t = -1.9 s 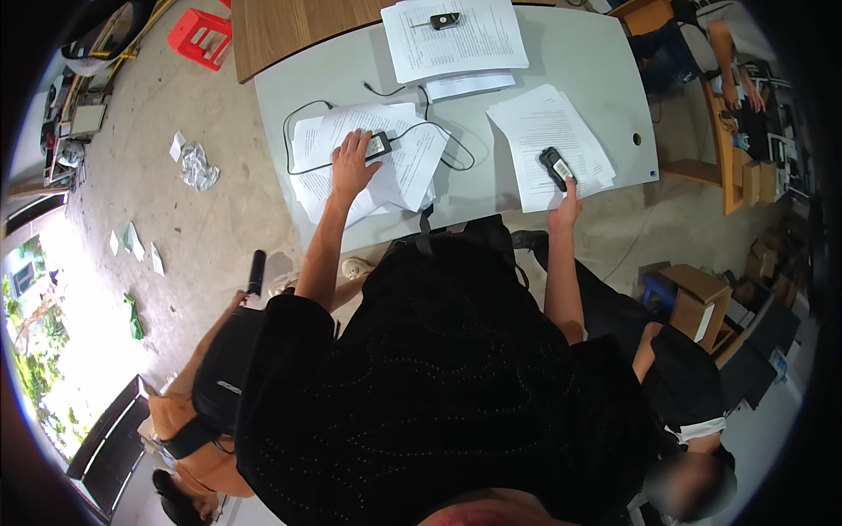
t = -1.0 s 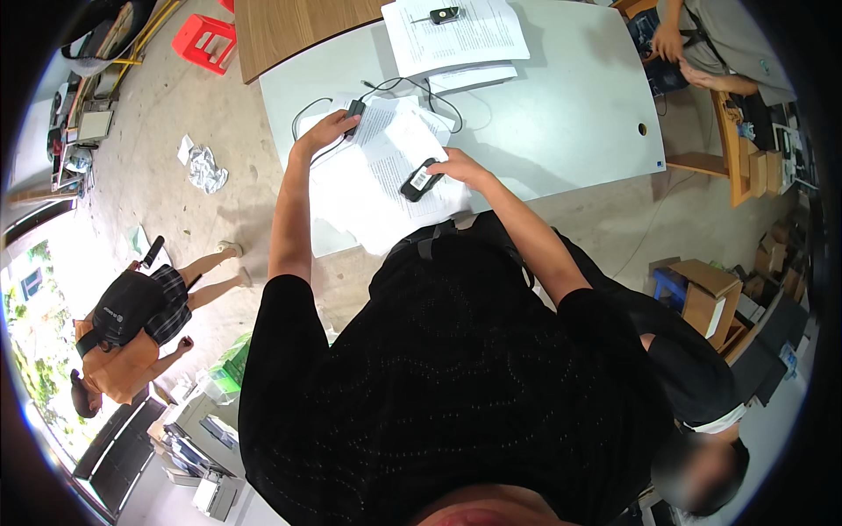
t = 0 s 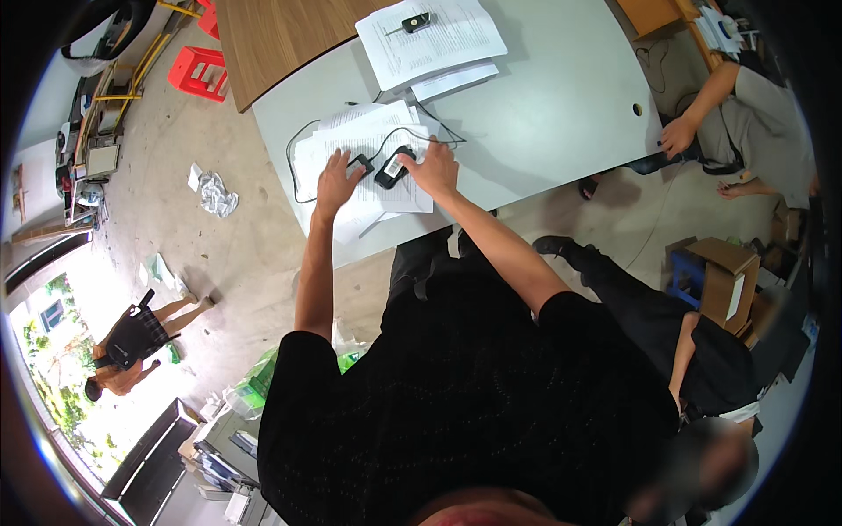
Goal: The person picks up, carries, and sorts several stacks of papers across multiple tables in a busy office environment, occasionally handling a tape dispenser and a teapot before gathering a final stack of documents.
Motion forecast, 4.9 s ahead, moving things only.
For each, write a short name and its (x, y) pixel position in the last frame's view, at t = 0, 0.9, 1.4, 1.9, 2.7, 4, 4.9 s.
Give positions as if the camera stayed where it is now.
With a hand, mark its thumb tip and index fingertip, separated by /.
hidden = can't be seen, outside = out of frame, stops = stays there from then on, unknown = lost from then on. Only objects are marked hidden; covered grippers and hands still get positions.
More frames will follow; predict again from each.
large stack of printed papers: (350, 197) (375, 178) (416, 219) (435, 212) (507, 200) (721, 169) (754, 165)
black power adapter with cable: (359, 167) (360, 183) (405, 228) (418, 220) (492, 201) (694, 163) (737, 165)
black device with barcode label: (395, 167) (402, 175) (446, 225) (457, 204) (533, 175) (716, 148) (747, 151)
left hand: (362, 167)/(347, 149) (363, 139)/(353, 135) (415, 182)/(401, 171) (418, 185)/(403, 178) (483, 165)/(481, 154) (694, 130)/(681, 129) (732, 142)/(726, 146)
right hand: (406, 160)/(436, 141) (376, 203)/(383, 210) (416, 245)/(425, 243) (443, 240)/(452, 231) (522, 219)/(529, 200) (716, 182)/(707, 168) (749, 176)/(741, 168)

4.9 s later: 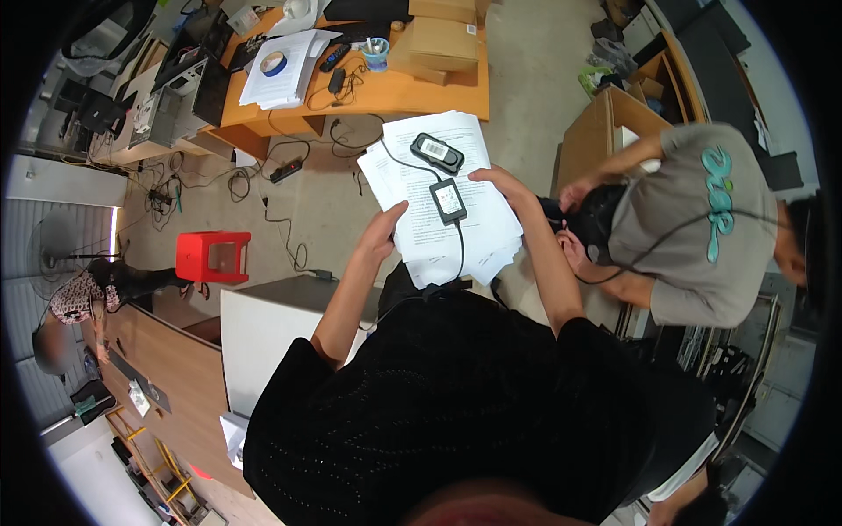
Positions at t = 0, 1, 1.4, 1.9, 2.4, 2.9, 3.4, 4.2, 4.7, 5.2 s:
large stack of printed papers: (443, 200) (393, 120) (370, 107) (349, 118) (286, 105) (265, 100) (359, 103) (394, 110) (386, 95) (396, 87)
black power adapter with cable: (447, 200) (397, 114) (375, 102) (357, 132) (285, 123) (252, 120) (340, 113) (403, 117) (400, 106) (397, 96)
black device with barcode label: (437, 153) (372, 95) (349, 88) (319, 127) (251, 123) (229, 114) (322, 93) (367, 113) (365, 100) (364, 88)
left hand: (408, 205)/(417, 203) (383, 150)/(386, 153) (368, 151)/(376, 149) (352, 196)/(356, 189) (277, 193)/(281, 186) (247, 176)/(253, 172) (334, 148)/(341, 146) (382, 153)/(388, 147) (383, 130)/(385, 127) (383, 116)/(384, 117)
right hand: (471, 181)/(461, 176) (409, 108)/(413, 105) (388, 96)/(387, 93) (365, 111)/(364, 107) (302, 105)/(301, 107) (289, 110)/(296, 106) (389, 107)/(387, 98) (401, 98)/(398, 88) (430, 82)/(424, 71) (470, 110)/(469, 108)

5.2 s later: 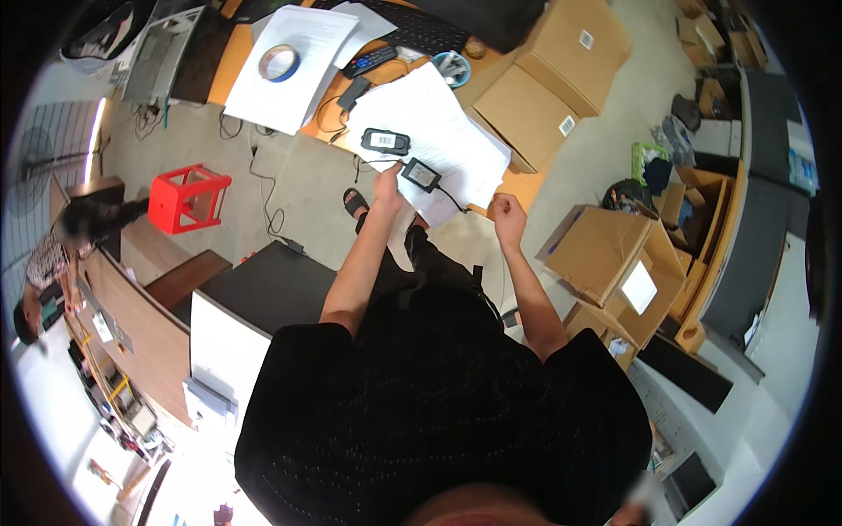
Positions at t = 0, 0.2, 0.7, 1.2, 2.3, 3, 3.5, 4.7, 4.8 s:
large stack of printed papers: (428, 142) (420, 143) (421, 160) stops
left hand: (399, 162)/(401, 157) (400, 161)/(389, 164) (350, 249)/(344, 247) (378, 359)/(378, 357) (408, 401)/(411, 395) (370, 466)/(373, 462) (320, 484)/(320, 481) (265, 458)/(267, 457) (267, 458)/(269, 457)
right hand: (498, 204)/(499, 198) (506, 208)/(506, 207) (473, 259)/(477, 262) (399, 274)/(400, 273) (303, 493)/(307, 490) unknown

